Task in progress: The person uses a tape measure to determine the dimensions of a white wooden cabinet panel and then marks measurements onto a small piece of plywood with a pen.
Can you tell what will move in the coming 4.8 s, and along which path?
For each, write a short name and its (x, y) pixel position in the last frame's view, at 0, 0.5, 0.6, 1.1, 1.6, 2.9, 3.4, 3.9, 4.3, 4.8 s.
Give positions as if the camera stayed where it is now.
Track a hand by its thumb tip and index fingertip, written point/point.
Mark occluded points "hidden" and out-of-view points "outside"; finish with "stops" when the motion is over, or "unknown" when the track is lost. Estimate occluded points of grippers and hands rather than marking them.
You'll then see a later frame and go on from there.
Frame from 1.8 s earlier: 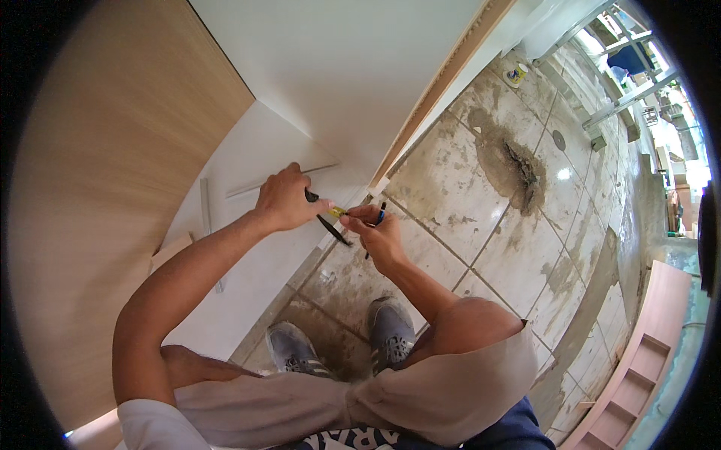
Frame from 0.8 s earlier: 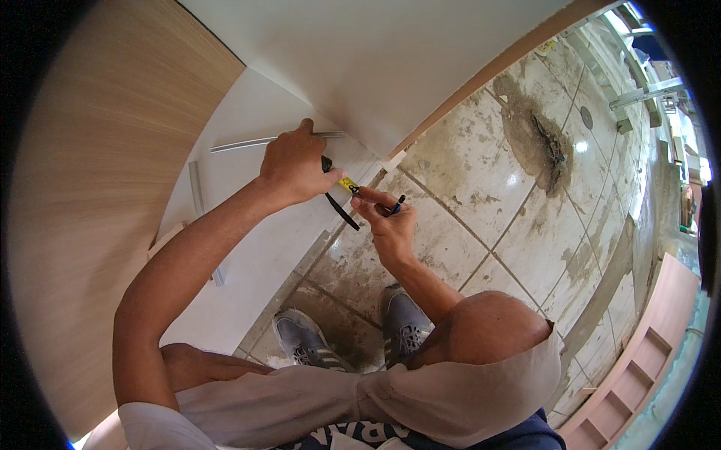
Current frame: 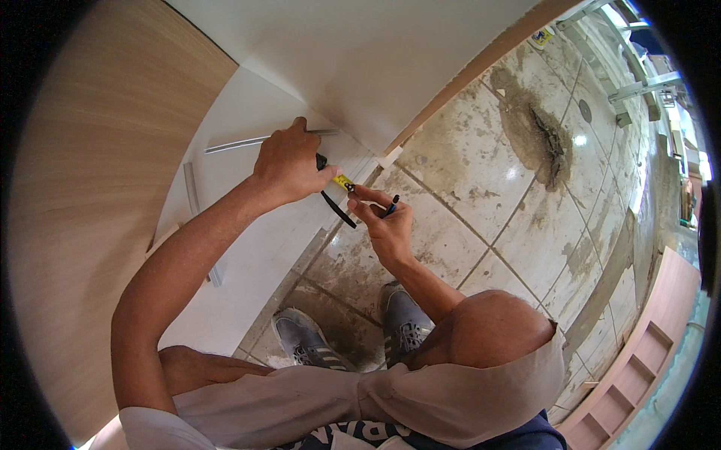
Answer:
black tape measure: (320, 163) (322, 226) (327, 244) (288, 219) (246, 198) (231, 201) stops
blue and black pen: (388, 211) (402, 235) (409, 245) (391, 302) (390, 299) stops
thin aluminium strip: (261, 139) (261, 139) (261, 139) (261, 139) (261, 139) (266, 147) (325, 236) (338, 229) (337, 229) (343, 227)
left hand: (334, 172)/(306, 157) (356, 236)/(317, 234) (363, 255)/(323, 255) (307, 217)/(287, 208) (267, 194)/(247, 178) (246, 144)/(251, 133) (306, 229)/(301, 221) (319, 220)/(310, 214) (318, 216)/(317, 195) (325, 214)/(328, 192)
right hand: (353, 200)/(354, 190) (366, 227)/(366, 226) (376, 235)/(375, 235) (385, 304)/(385, 287) (385, 300)/(385, 283) (385, 299)/(384, 286) (384, 298)/(385, 287) (381, 298)/(382, 286) stops

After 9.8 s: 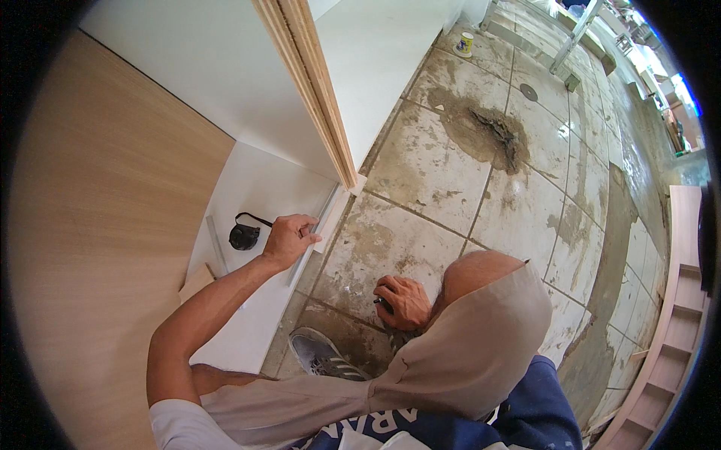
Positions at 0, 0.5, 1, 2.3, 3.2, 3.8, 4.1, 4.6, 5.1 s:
black tape measure: (243, 236) (243, 236) (243, 236) (239, 232) (320, 231) (279, 192) (296, 191) (302, 195) (305, 196)
blue and black pen: (383, 304) (383, 304) (385, 303) (384, 302) (394, 249) (361, 215) stops
thin aluminium strip: (311, 232) (312, 232) (312, 232) (241, 203) stops
left hand: (318, 239)/(315, 223) (315, 234)/(312, 221) (320, 237)/(309, 236) (250, 242)/(238, 221) (336, 241)/(325, 231) (306, 196)/(284, 196) (320, 202)/(294, 190) (318, 201)/(292, 191) (320, 200)/(297, 190)

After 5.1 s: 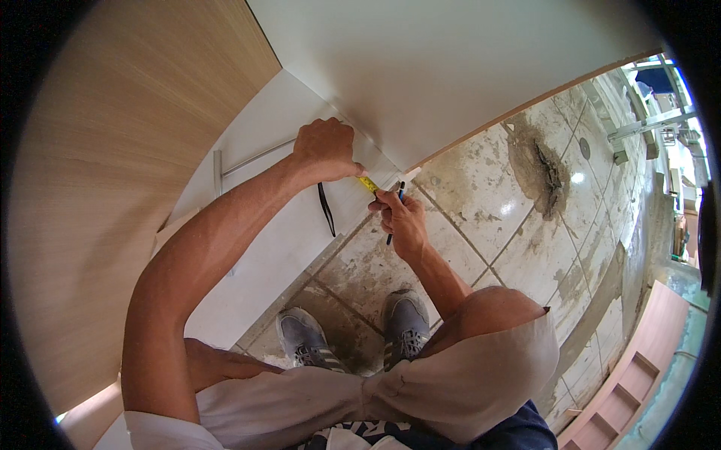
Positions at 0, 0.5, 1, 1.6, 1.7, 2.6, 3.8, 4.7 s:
black tape measure: (349, 165) (347, 164) (345, 163) (346, 162) (346, 162) (342, 162) (181, 256) (286, 248)
blue and black pen: (397, 208) (396, 207) (395, 208) (395, 208) (395, 207) (414, 216) (416, 200) (344, 238)
small plywood piece: (166, 234) (166, 234) (166, 234) (166, 234) (166, 234) (166, 234) (190, 248) (297, 236)
left hand: (361, 174)/(336, 153) (360, 174)/(334, 155) (358, 174)/(335, 152) (358, 175)/(334, 152) (358, 174)/(335, 152) (357, 177)/(332, 157) (192, 278)/(179, 213) (320, 264)/(252, 197)
right hand: (381, 192)/(375, 200) (381, 192)/(374, 200) (381, 191)/(373, 200) (379, 192)/(374, 202) (379, 192)/(374, 202) (404, 193)/(390, 193) (392, 190)/(378, 183) (324, 233)/(335, 202)

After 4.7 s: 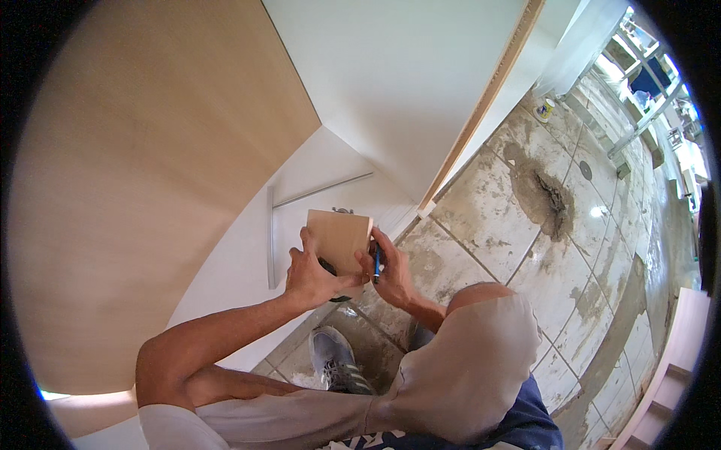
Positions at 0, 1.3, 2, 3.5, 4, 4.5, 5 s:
black tape measure: (327, 268) (316, 264) (317, 265) (301, 250) (310, 271) stops
blue and black pen: (376, 260) (380, 271) (412, 243) (414, 231) (397, 255) (364, 278) (362, 281)
left hand: (355, 281)/(301, 225) (334, 294)/(325, 231) (330, 293)/(325, 232) (319, 286)/(331, 217) (327, 300)/(322, 238) stops
right hand: (359, 253)/(369, 231) (360, 273)/(357, 267) (387, 239)/(380, 235) (394, 222)/(385, 209) (379, 245)/(376, 232) (348, 282)/(345, 274) (349, 287)/(343, 279)

